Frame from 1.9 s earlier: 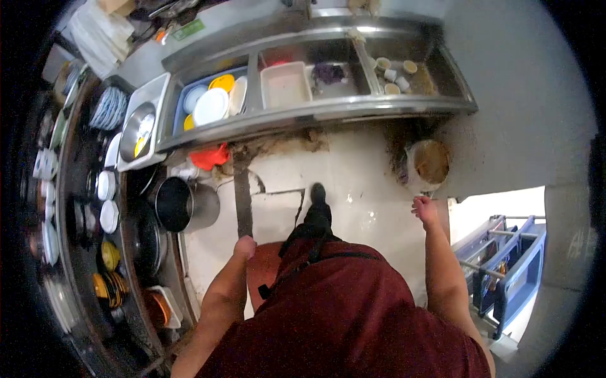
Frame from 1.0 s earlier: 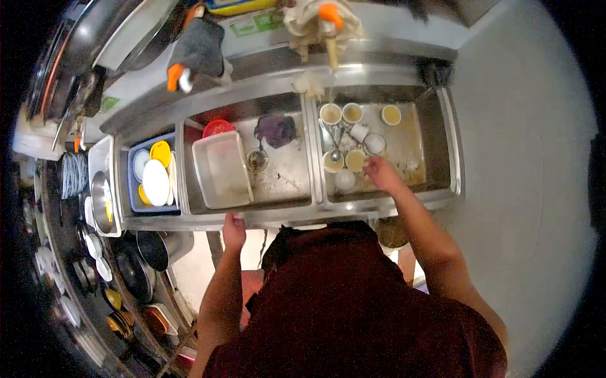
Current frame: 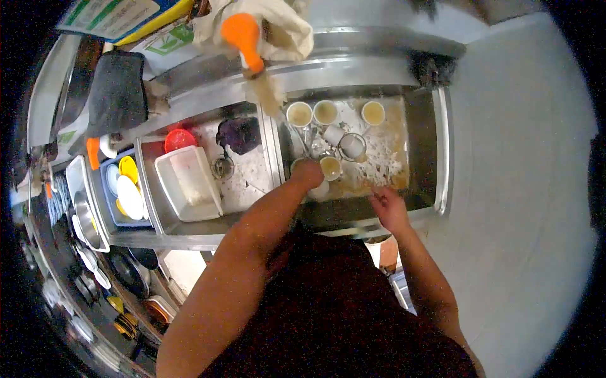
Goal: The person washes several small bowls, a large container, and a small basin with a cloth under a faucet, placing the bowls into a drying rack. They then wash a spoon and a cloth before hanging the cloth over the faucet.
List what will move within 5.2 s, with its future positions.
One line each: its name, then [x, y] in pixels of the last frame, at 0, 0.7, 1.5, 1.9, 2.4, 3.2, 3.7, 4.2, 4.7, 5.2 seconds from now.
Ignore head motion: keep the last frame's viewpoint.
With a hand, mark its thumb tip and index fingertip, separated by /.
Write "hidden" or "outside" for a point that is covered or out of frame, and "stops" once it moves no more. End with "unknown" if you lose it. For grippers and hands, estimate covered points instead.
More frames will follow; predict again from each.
small beige dishcloth: [259, 93] [303, 109] [384, 191] [323, 120] [271, 105] [282, 100] [311, 112] [269, 136] [286, 133] [300, 157]
small white bowl: [299, 114] [297, 116] [294, 118] [299, 130] [261, 115] [276, 115] [287, 118] [287, 118] [284, 138] [294, 114]
left hand: [317, 175]/[314, 171] [301, 120]/[299, 108] [312, 138]/[311, 135] [298, 138]/[303, 132] [272, 133]/[274, 119] [260, 119]/[268, 109] [257, 98]/[273, 92] [278, 106]/[292, 106] [284, 114]/[295, 114] [300, 122]/[291, 108]
right hand: [370, 201]/[374, 189] [317, 135]/[314, 137] [391, 177]/[381, 179] [327, 110]/[320, 103] [262, 102]/[264, 101] [268, 113]/[277, 95] [302, 83]/[281, 86] [271, 154]/[262, 129] [294, 152]/[275, 143] [305, 156]/[291, 139]

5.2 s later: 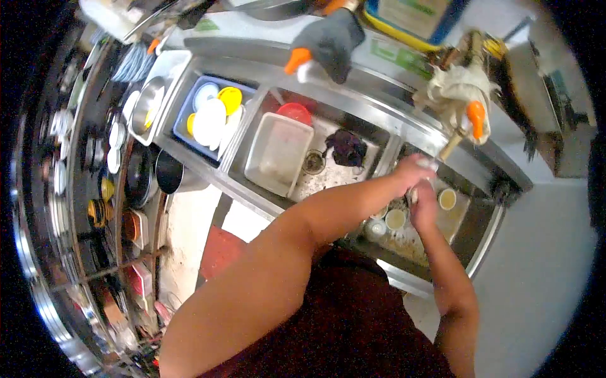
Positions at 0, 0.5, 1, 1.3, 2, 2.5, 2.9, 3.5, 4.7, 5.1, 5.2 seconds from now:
small beige dishcloth: [414, 195] [410, 219] [404, 240] [393, 220] [408, 240] [433, 270] [439, 267] [421, 148] [438, 161] [436, 164] [434, 167]
small white bowl: [427, 165] [249, 120] [230, 121] [230, 115] [225, 105] stops
small white bowl: [395, 219] [395, 219] [395, 219] [395, 219] [395, 219] [395, 219] [401, 208] [417, 147] [422, 158] [419, 166] [417, 166]
left hand: [432, 172]/[426, 159] [240, 123]/[246, 122] [226, 123]/[228, 125] [220, 114]/[223, 117] [328, 158]/[329, 149] [390, 235]/[389, 234] [390, 228]/[388, 226] [414, 160]/[419, 153] [410, 145]/[423, 150] stops
right hand: [418, 196]/[420, 179] [405, 224]/[408, 214] [402, 238]/[405, 235] [390, 223]/[394, 217] [403, 243]/[409, 236] [431, 271]/[438, 267] [437, 267]/[442, 263] [412, 151]/[414, 145] [429, 152]/[437, 149] [439, 146]/[428, 147] [448, 149]/[433, 149]

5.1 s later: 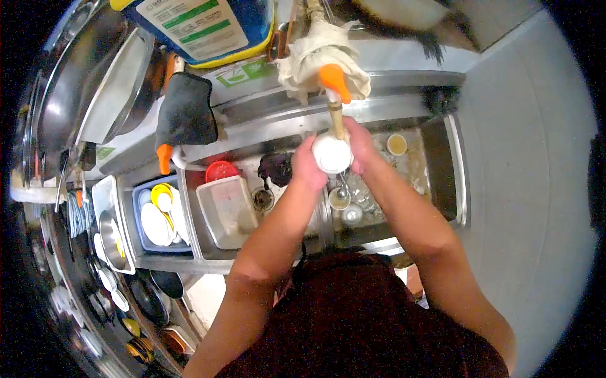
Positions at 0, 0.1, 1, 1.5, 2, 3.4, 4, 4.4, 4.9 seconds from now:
small beige dishcloth: [347, 139] [347, 144] [330, 161] [332, 166] [336, 165] [396, 190] [399, 198] [388, 205] [417, 214]
small white bowl: [332, 153] [331, 155] [332, 143] [335, 150] [337, 148] [332, 169] [187, 231] [174, 219] [174, 219]
left hand: [314, 137]/[325, 132] [314, 137]/[326, 134] [322, 134]/[329, 132] [330, 140]/[333, 137] [339, 140]/[341, 137] [314, 173]/[320, 155] [192, 235]/[189, 234] [188, 232]/[186, 234] [340, 213]/[341, 208]
right hand: [338, 121]/[331, 128] [348, 118]/[335, 127] [336, 170]/[327, 161] [341, 179]/[330, 163] [343, 176]/[334, 160] [389, 192]/[395, 184] [392, 204]/[398, 194] [380, 210]/[385, 202] [411, 215]/[414, 211]

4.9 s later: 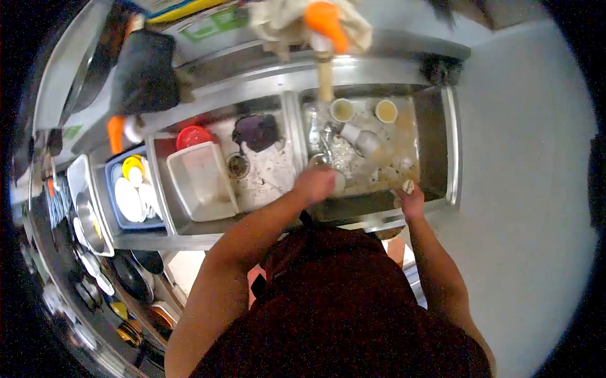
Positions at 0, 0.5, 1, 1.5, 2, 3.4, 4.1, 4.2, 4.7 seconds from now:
small beige dishcloth: [406, 189] [429, 205] [416, 184] [367, 124] [396, 105] hidden [357, 173] [358, 162] [399, 137]
small white bowl: [336, 181] [329, 181] [359, 161] [317, 107] [311, 114] [296, 134] [318, 162] [328, 164] [323, 136]
left hand: [321, 183]/[323, 178] [341, 187]/[342, 178] [360, 163]/[354, 147] [292, 94]/[313, 84] [298, 97]/[311, 94] [278, 115]/[297, 112] [295, 142]/[325, 136] [308, 143]/[336, 136] [337, 141]/[307, 119]
right hand: [399, 190]/[403, 185] [424, 206]/[428, 203] [410, 187]/[413, 179] [378, 115]/[375, 105] [423, 87]/[395, 73] unknown

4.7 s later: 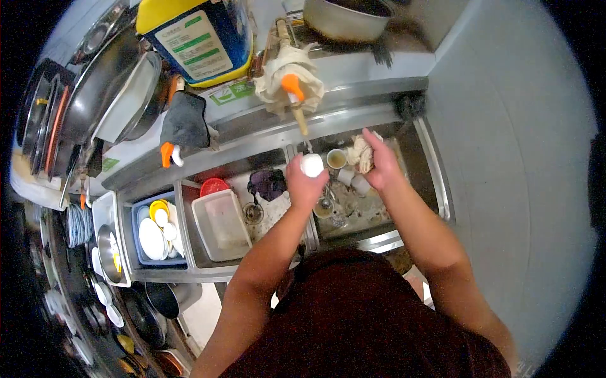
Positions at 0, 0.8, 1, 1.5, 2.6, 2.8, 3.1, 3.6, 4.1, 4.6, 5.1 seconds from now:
small beige dishcloth: [361, 152] [306, 150] [302, 156] [308, 155] [309, 158] [305, 160] [308, 160] [322, 163] [292, 156] [302, 138] [290, 138]
small white bowl: [312, 165] [299, 151] [307, 138] [311, 140] [310, 150] [310, 146] [311, 149] [301, 154] [304, 152] [306, 150] [294, 144]
left hand: [322, 169]/[299, 155] [293, 133]/[306, 135] [295, 134]/[303, 129] [301, 135]/[306, 133] [301, 142]/[309, 141] [299, 139]/[310, 138] [303, 142]/[312, 142] [293, 139]/[308, 139] [294, 157]/[297, 146] [304, 160]/[307, 151] [298, 151]/[299, 142]
right hand: [366, 131]/[358, 136] [308, 161]/[301, 153] [309, 160]/[301, 151] [314, 165]/[306, 152] [315, 168]/[308, 160] [311, 170]/[305, 161] [313, 170]/[307, 164] [313, 160]/[311, 152] [286, 158]/[286, 145] [295, 135]/[299, 135] [297, 140]/[300, 136]

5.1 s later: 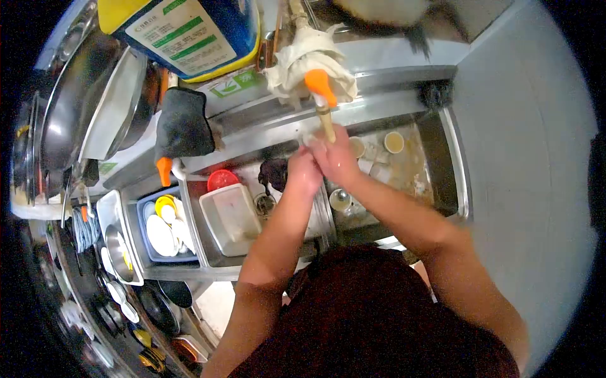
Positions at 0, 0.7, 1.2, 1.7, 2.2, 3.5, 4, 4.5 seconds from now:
small beige dishcloth: [311, 140] [338, 138] [315, 152] [328, 151] [337, 150] [336, 173] [408, 168] [408, 170]
small white bowl: [313, 143] [329, 155] [314, 152] [320, 154] [334, 159] [335, 151] [331, 157] [345, 163]
left hand: [319, 151]/[320, 140] [306, 143]/[315, 140] [300, 142]/[309, 136] [303, 136]/[312, 135] [323, 136]/[339, 139] [328, 156]/[326, 143] [328, 164]/[324, 154] [337, 165]/[333, 157]
right hand: [319, 143]/[322, 136] [337, 122]/[334, 131] [325, 155]/[324, 142] [333, 148]/[334, 135] [340, 136]/[343, 131] [348, 176]/[337, 165] [398, 173]/[404, 161] [398, 174]/[406, 166]

